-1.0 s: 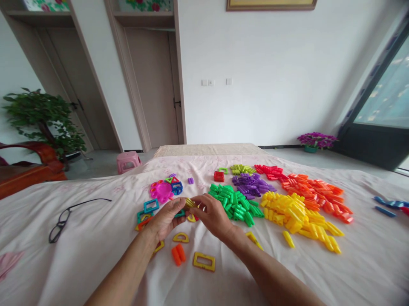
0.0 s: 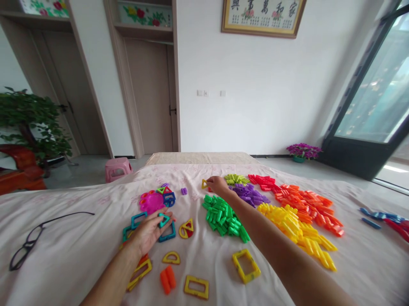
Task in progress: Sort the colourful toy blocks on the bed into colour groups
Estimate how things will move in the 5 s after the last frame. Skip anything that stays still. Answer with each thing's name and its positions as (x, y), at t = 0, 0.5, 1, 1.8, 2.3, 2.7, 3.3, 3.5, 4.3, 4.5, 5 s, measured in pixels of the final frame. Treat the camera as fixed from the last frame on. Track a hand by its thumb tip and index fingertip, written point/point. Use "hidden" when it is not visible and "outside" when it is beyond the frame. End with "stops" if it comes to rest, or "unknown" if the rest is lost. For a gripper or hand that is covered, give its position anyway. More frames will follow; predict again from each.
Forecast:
teal triangle tile: (164, 220) (167, 214) (173, 211) (191, 207) hidden hidden hidden hidden hidden (190, 207) (190, 207)
red triangle tile: (167, 191) (167, 191) (167, 191) (167, 191) (167, 191) (170, 193) hidden hidden (173, 212) (179, 214) (214, 191)
dark blue square tile: (169, 200) (169, 200) (169, 200) (169, 200) (169, 200) (170, 200) (170, 207) (167, 209) (168, 231) (172, 235) (170, 231)
left hand: (164, 217)/(166, 206) (166, 214)/(168, 203) (172, 215)/(171, 207) (137, 215)/(136, 216) (137, 215)/(137, 218) (137, 214)/(137, 217) (155, 212)/(156, 203) (166, 214)/(168, 207) (169, 213)/(172, 210) (176, 218)/(176, 215) (168, 214)/(166, 211)
right hand: (208, 184)/(207, 185) (204, 188)/(201, 187) (177, 217)/(171, 210) (196, 204)/(194, 204) (179, 202)/(174, 197) (176, 203)/(175, 201) (179, 209)/(179, 210) (175, 212)/(175, 213) (180, 217)/(180, 212) (180, 218)/(180, 220) (217, 194)/(215, 192)

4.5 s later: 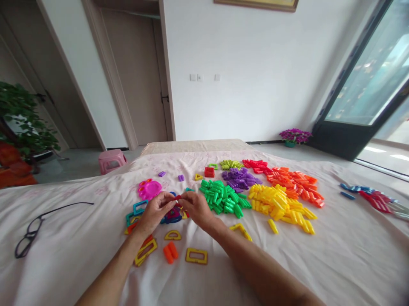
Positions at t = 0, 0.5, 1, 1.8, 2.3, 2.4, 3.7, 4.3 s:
red triangle tile: (178, 198) (210, 175) (194, 196) (191, 198) (190, 199) (188, 198) (182, 196) (181, 199)
red triangle tile: (187, 208) (187, 208) (187, 208) (172, 198) (174, 199) (174, 199) (175, 198) (177, 198)
left hand: (175, 201)/(175, 199) (167, 199)/(165, 196) (165, 199)/(165, 196) (173, 199)/(173, 199) (174, 200)/(175, 199) (175, 200)/(175, 200) (182, 199)/(183, 199) (182, 206)/(179, 213)
right hand: (179, 201)/(179, 203) (213, 178)/(211, 176) (196, 198)/(193, 195) (194, 205)/(189, 206) (192, 200)/(187, 200) (190, 198)/(187, 195) (185, 196)/(189, 197) (186, 197)/(186, 199)

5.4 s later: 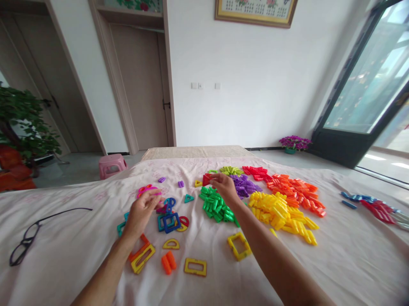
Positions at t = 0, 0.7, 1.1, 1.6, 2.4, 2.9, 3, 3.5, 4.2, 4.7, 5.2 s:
teal triangle tile: (189, 199) (189, 199) (189, 199) (185, 200) (178, 200) (172, 204) (172, 205) (147, 189) hidden hidden hidden
red triangle tile: (208, 178) (217, 184) stops
magenta triangle tile: (161, 209) (161, 209) (161, 209) (161, 209) (161, 209) (161, 209) (161, 209) (161, 209) hidden hidden (173, 202)
left hand: (160, 196)/(160, 192) (131, 201)/(129, 198) (126, 204)/(125, 202) (129, 204)/(129, 202) (136, 198)/(137, 195) (169, 202)/(171, 199) (171, 203)/(172, 199) (146, 190)/(143, 191) (161, 210)/(160, 212) (167, 209)/(168, 210) (165, 202)/(166, 202)
right hand: (209, 182)/(209, 178) (221, 183)/(221, 182) (219, 181)/(219, 181) (189, 202)/(184, 201) (181, 196)/(183, 199) (177, 198)/(175, 198) (177, 200)/(172, 199) (175, 207)/(168, 203) (170, 216)/(166, 213) (171, 214)/(171, 203) (176, 202)/(177, 201)

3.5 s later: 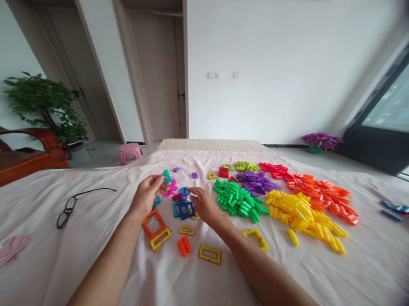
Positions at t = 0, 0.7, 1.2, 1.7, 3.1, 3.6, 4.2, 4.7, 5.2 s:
teal triangle tile: (167, 177) hidden hidden hidden hidden (173, 206) (171, 204) (168, 206) (168, 206)
purple triangle tile: hidden hidden (187, 195) (183, 190) (186, 191) (196, 186) (194, 192) stops
magenta triangle tile: (177, 197) hidden hidden (189, 192) hidden (194, 199) (194, 199) hidden hidden
left hand: (166, 178)/(162, 179) (178, 198)/(176, 200) (184, 198)/(184, 199) (182, 191)/(183, 191) (187, 192)/(187, 190) (174, 200)/(175, 194) (172, 205)/(177, 201) (167, 201)/(172, 198) (171, 201)/(175, 196)
right hand: (191, 197)/(185, 192) (186, 204)/(183, 202) (187, 203)/(187, 192) (192, 192)/(193, 191) (189, 193)/(187, 192) (203, 187)/(200, 186) (205, 193)/(201, 190) (203, 199)/(197, 196) (196, 220)/(196, 206)

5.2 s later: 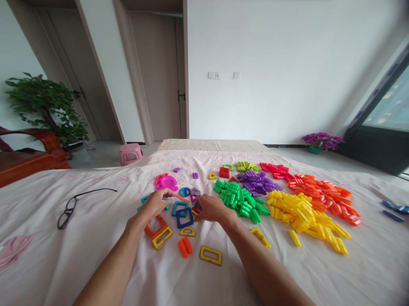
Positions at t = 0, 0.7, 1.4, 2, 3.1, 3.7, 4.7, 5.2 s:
red semicircle tile: (197, 209) (192, 201) (186, 192) (187, 195) (183, 195) (192, 201) (189, 192) (191, 195)
yellow semicircle tile: (196, 215) (189, 198) (186, 194) hidden hidden hidden hidden hidden
left hand: (172, 201)/(175, 196) (190, 196)/(189, 195) (186, 188)/(185, 186) (186, 190)/(186, 191) (183, 188)/(182, 188) (190, 195)/(190, 196) (187, 189)/(189, 191) (191, 191)/(191, 194)
right hand: (196, 220)/(197, 206) (189, 198)/(189, 205) (191, 192)/(183, 187) (189, 190)/(185, 184) (191, 197)/(189, 199) (195, 194)/(184, 194) (193, 196)/(189, 190) (193, 200)/(190, 196)

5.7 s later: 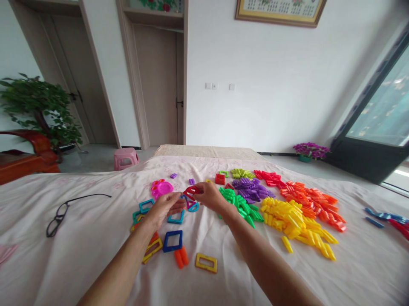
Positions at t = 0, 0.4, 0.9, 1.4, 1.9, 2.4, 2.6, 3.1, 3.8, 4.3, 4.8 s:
magenta triangle tile: hidden hidden (191, 204) (191, 204) (191, 204) (191, 204) (191, 204) (191, 204) (191, 204) (186, 200) (181, 196)
red semicircle tile: (190, 193) (187, 200) (199, 187) hidden hidden hidden hidden (201, 192) stops
small purple block: (173, 175) (173, 175) (173, 175) (173, 175) (180, 171) (186, 168) (195, 168) (220, 169) hidden hidden hidden
light blue semicircle tile: (194, 207) (194, 207) (194, 207) (194, 207) (194, 207) (194, 207) (194, 207) (194, 207) (194, 207) (186, 201) (178, 195)
right hand: (195, 195)/(193, 195) (189, 204)/(188, 202) (202, 190)/(203, 189) (191, 185)/(189, 182) (175, 181)/(169, 175) (184, 179)/(182, 177) (191, 181)/(188, 179) (223, 175)/(219, 173) (203, 198)/(198, 195) (184, 199)/(183, 198) (180, 198)/(178, 198)

